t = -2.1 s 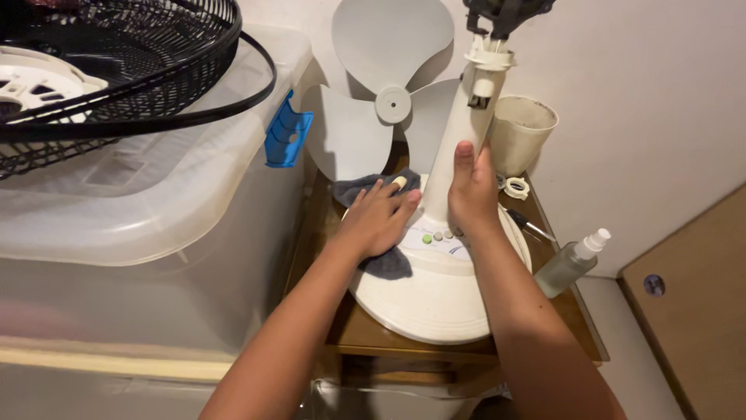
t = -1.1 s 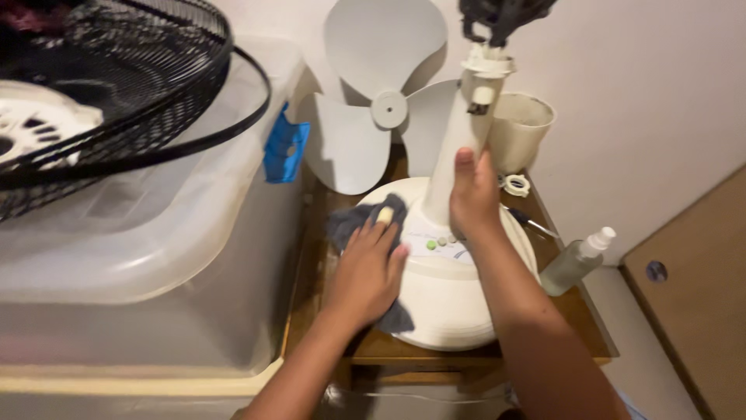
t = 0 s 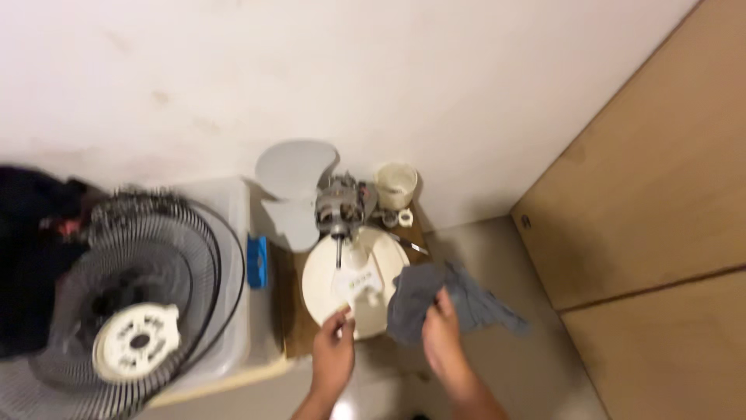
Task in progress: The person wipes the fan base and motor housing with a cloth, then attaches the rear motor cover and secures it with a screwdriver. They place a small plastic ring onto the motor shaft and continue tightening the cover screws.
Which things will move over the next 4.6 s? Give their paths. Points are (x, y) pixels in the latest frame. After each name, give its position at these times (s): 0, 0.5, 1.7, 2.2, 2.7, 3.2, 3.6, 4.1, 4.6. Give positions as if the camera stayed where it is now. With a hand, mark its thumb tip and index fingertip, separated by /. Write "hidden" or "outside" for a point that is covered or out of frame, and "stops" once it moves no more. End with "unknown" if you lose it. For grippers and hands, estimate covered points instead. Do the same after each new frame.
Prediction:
dark gray cloth: (416, 301) (458, 220) hidden (387, 242) (385, 243) (385, 244) (387, 246) (389, 261) hidden
left hand: (350, 316)/(347, 305) (360, 295)/(340, 285) (386, 260)/(351, 269) (389, 258)/(349, 269) (390, 261)/(356, 276) (390, 259)/(347, 270) (392, 259)/(356, 273) (390, 264)/(355, 278) (389, 261)/(345, 269)
right hand: (421, 300)/(420, 276) (465, 228)/(461, 207) (356, 222)/(345, 235) (386, 241)/(385, 243) (359, 233)/(359, 233) (379, 238)/(377, 239) (381, 240)/(373, 242) (381, 250)/(376, 246) (374, 243)/(362, 242)

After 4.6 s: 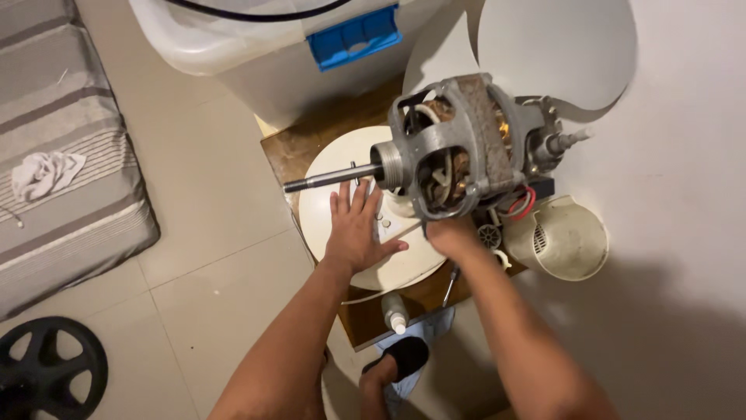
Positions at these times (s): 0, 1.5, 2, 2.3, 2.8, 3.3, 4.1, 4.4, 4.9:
dark gray cloth: hidden (427, 220) (439, 214) (440, 222) (344, 176) (369, 126) (375, 137) (345, 145) (321, 197)
left hand: (404, 246)/(376, 184) (389, 247)/(375, 179) (402, 248)/(376, 177) (379, 225)/(360, 176) (308, 222)/(301, 160) (294, 232)/(296, 153) (297, 234)/(301, 157) (297, 236)/(304, 162) (292, 226)/(291, 187)
right hand: (428, 215)/(426, 197) (408, 257)/(405, 233) (426, 231)/(431, 217) (439, 233)/(443, 221) (315, 193)/(331, 159) (324, 133)/(357, 112) (336, 138)/(357, 120) (314, 168)/(333, 148) (304, 222)/(317, 214)

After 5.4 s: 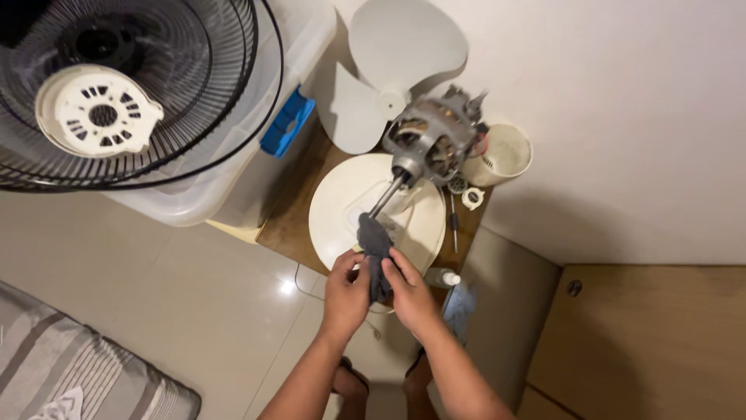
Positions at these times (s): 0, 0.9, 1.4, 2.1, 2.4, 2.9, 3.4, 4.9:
dark gray cloth: (374, 252) (357, 214) (357, 214) (357, 214) (357, 214) (357, 214) (357, 214) (348, 213)
cream vented rear motor cover: (499, 155) (499, 155) (499, 155) (487, 160) (511, 159) (514, 253) (386, 361) (237, 298)
left hand: (366, 260)/(366, 252) (336, 249)/(325, 224) (317, 239)/(317, 226) (358, 228)/(349, 225) (356, 236)/(346, 233) (380, 267)/(389, 281) (318, 276)/(395, 313) (173, 268)/(244, 280)
right hand: (387, 263)/(387, 250) (474, 241)/(473, 223) (524, 219)/(519, 212) (493, 180)/(482, 185) (518, 180)/(504, 187) (567, 267)/(544, 284) (477, 322)/(483, 314) (342, 254)/(360, 220)

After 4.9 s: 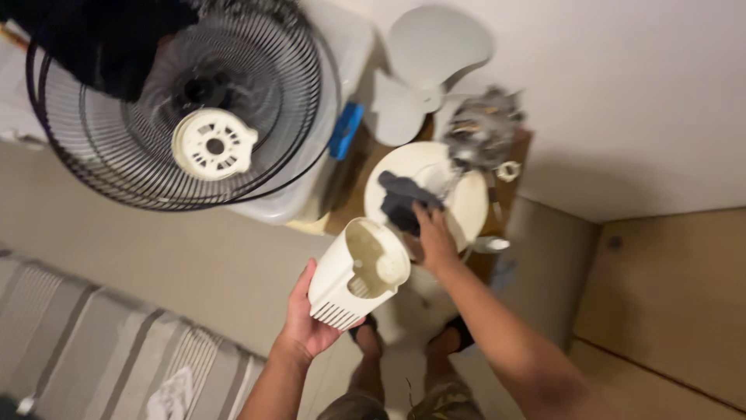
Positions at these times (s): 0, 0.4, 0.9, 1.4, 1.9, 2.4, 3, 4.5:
dark gray cloth: (407, 202) (400, 226) (413, 264) (436, 290) (464, 291) (475, 298) (478, 229) (454, 212)
cream vented rear motor cover: (358, 274) (342, 269) (371, 314) (391, 344) (403, 340) (418, 340) (393, 293) (449, 308)
small clear spray bottle: (490, 245) (490, 245) (490, 245) hidden hidden hidden hidden (533, 266)
left hand: (309, 260)/(354, 262) (297, 257)/(342, 260) (327, 264)/(375, 285) (347, 282)/(396, 313) (355, 282)/(406, 310) (369, 281)/(419, 308) (345, 260)/(398, 278) (402, 263)/(460, 300)
right hand: (407, 235)/(416, 206) (408, 226)/(411, 216) (423, 251)/(413, 229) (431, 285)/(430, 262) (451, 275)/(452, 265) (458, 282)/(458, 260) (485, 210)/(486, 217) (498, 258)/(513, 267)

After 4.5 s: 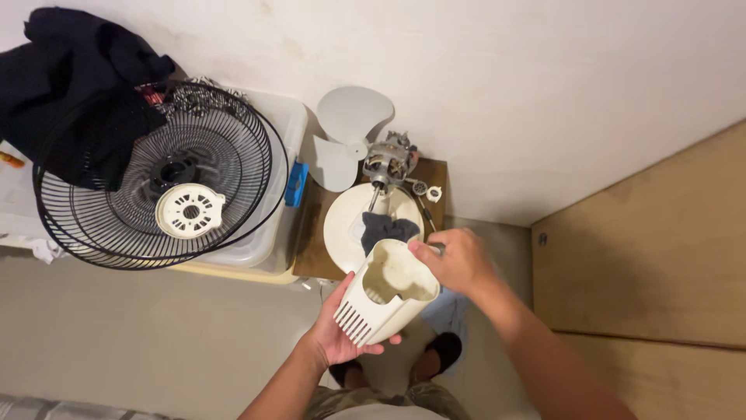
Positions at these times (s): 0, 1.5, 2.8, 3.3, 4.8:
dark gray cloth: (387, 230) (387, 230) (387, 230) (387, 230) (377, 305)
cream vented rear motor cover: (386, 292) (400, 291) (385, 307) (378, 297) (354, 327)
small clear spray bottle: (436, 249) (478, 262) (450, 245) (447, 258) (428, 256)
left hand: (349, 271)/(398, 290) (357, 263)/(403, 287) (348, 296)/(377, 299) (342, 293)/(369, 290) (318, 286)/(353, 313)
right hand: (411, 247)/(429, 256) (456, 258)/(480, 261) (437, 239)/(442, 240) (435, 253)/(438, 249) (356, 292)/(347, 279)

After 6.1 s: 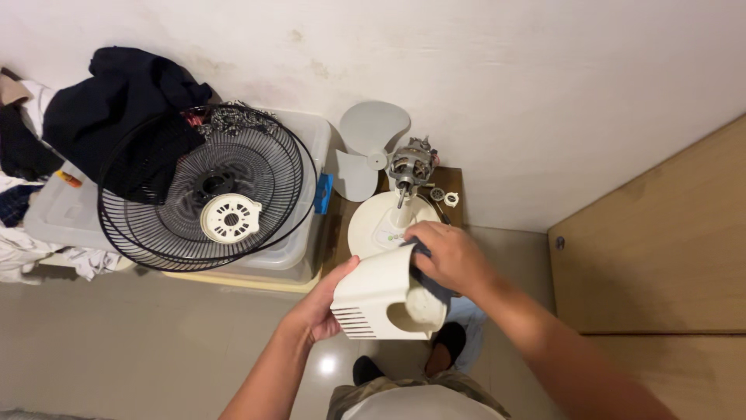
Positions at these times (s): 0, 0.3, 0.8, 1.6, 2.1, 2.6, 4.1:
dark gray cloth: (429, 272) (430, 273) (434, 284) (430, 277) (431, 279) (434, 288) (435, 286)
cream vented rear motor cover: (388, 295) (382, 283) (377, 285) (381, 287) (381, 286) (385, 285) (380, 278)
left hand: (351, 255)/(380, 271) (343, 251)/(379, 271) (343, 253)/(377, 274) (348, 253)/(379, 277) (348, 253)/(380, 279) (350, 250)/(379, 269) (347, 244)/(370, 249)
right hand: (413, 248)/(411, 235) (405, 236)/(404, 229) (411, 240)/(417, 252) (417, 241)/(420, 256) (418, 240)/(429, 260) (428, 240)/(425, 251) (430, 246)/(432, 265)

